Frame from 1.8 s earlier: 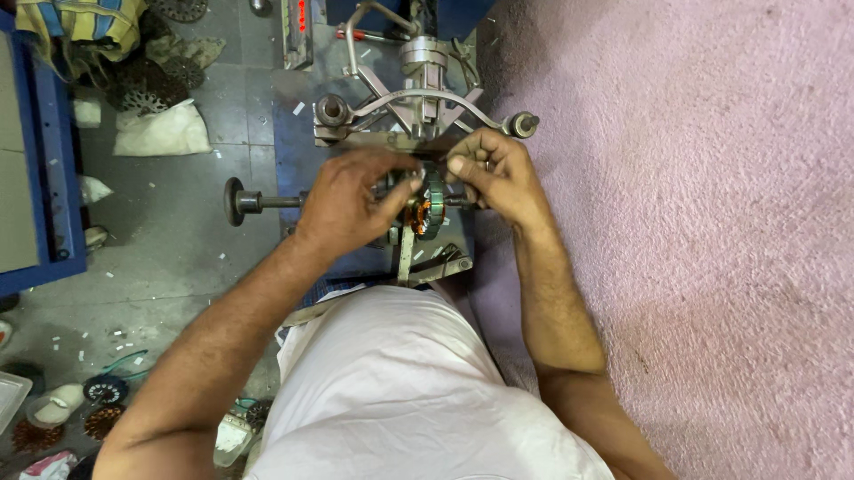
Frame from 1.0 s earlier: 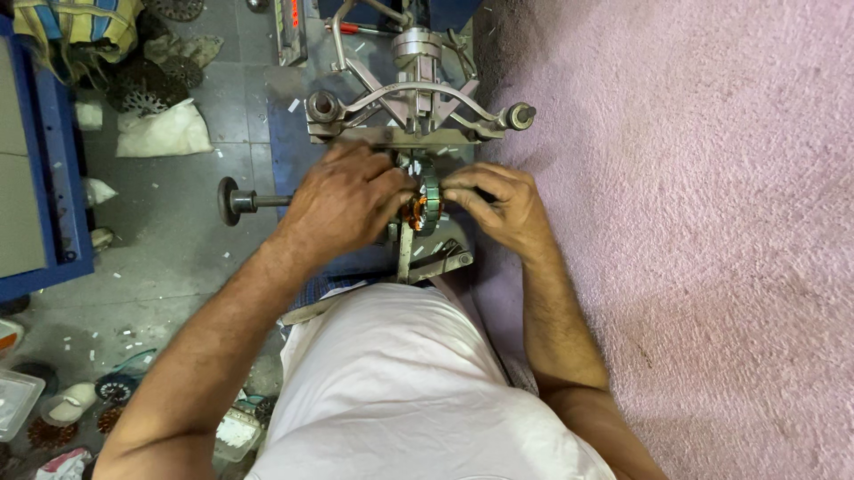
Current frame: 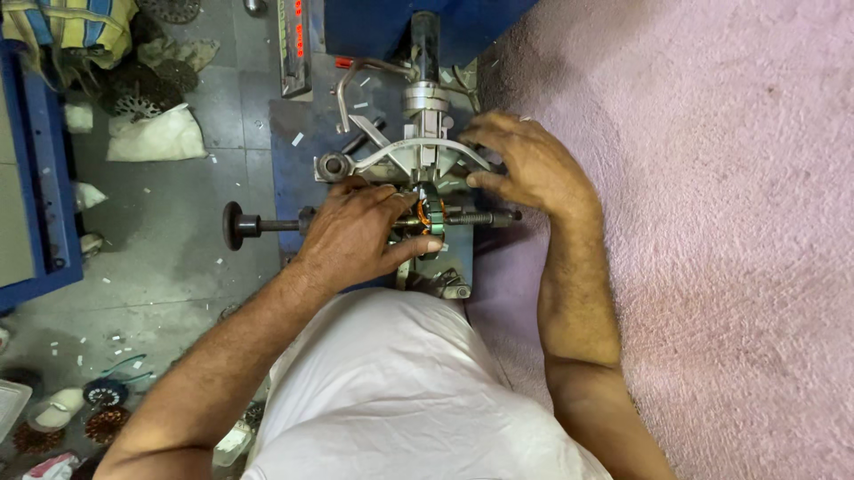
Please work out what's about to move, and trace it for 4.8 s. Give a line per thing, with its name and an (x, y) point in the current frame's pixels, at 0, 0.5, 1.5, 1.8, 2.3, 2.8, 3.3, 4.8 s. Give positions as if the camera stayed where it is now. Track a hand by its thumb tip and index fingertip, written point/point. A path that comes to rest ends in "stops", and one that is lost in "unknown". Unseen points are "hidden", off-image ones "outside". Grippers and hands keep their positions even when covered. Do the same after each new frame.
flat metal lever bar: (438, 288) (409, 285) (352, 279) (352, 273) (336, 267) (340, 269) (371, 274) (395, 266)
steel spindle with round black knob: (287, 225) (286, 206) (328, 205) stops
left hand: (437, 252)/(410, 197) (424, 238)/(402, 186) (276, 275)/(296, 258) (273, 269)/(296, 255) (257, 244)/(271, 229) (216, 170)/(247, 162) outside (264, 1)/outside
right hand: (466, 184)/(464, 137) (461, 185)/(465, 138) (447, 223)/(437, 214) (448, 217)/(438, 210) (457, 232)/(442, 213) (385, 284)/(394, 276) (355, 272)/(344, 263) (360, 253)/(339, 259)

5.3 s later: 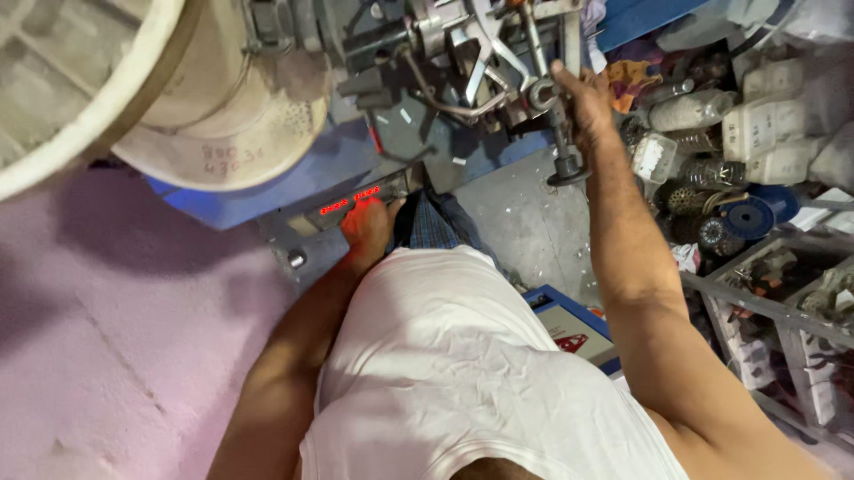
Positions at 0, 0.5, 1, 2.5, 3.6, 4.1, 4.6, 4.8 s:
flat metal lever bar: (572, 40) (570, 19) (566, 25) (578, 74) stops
left hand: (405, 202)/(380, 217) (400, 215)/(384, 232) (128, 201)/(96, 192) (86, 144)/(61, 118) (90, 167)/(69, 150) (91, 168)/(71, 153) (91, 174)/(75, 168) (89, 169)/(74, 157)
right hand: (556, 67)/(565, 75) (549, 71)/(557, 84) (562, 68)/(571, 59) (510, 11)/outside stops

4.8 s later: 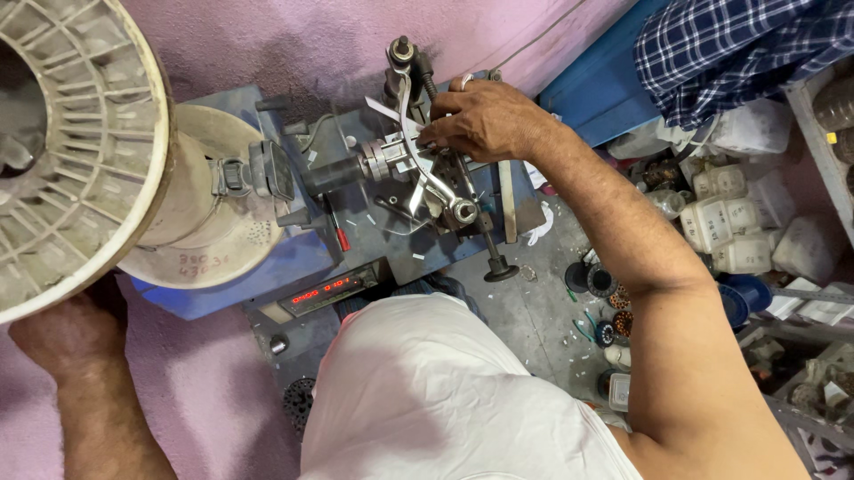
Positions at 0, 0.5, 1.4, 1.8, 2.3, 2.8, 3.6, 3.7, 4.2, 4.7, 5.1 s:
left hand: (88, 265)/(78, 256) (89, 265)/(75, 254) (89, 265)/(75, 256) (88, 261)/(72, 245) (90, 264)/(73, 252) (97, 253)/(78, 247) (57, 240)/(59, 227) (64, 249)/(66, 241) (225, 374)/(221, 373) (536, 266)/(533, 232) (518, 199)/(497, 162)

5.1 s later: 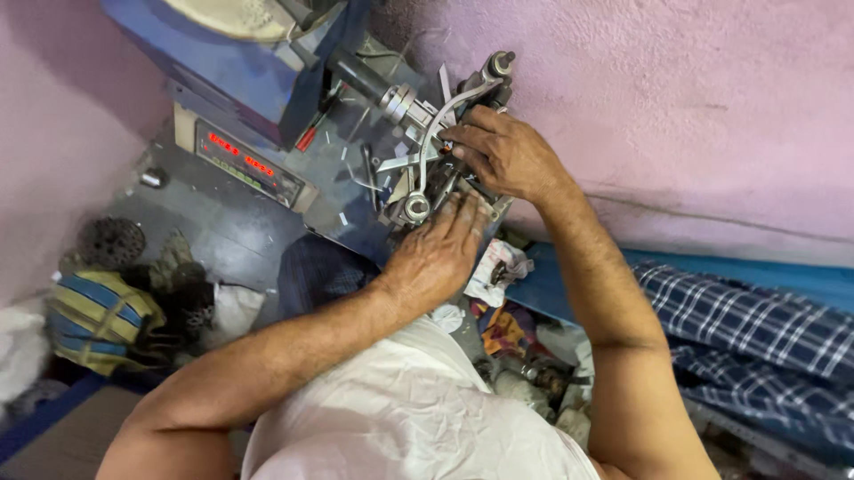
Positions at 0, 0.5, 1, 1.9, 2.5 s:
left hand: (460, 246)/(477, 203) (455, 221)/(451, 179) (453, 220)/(447, 194) stops

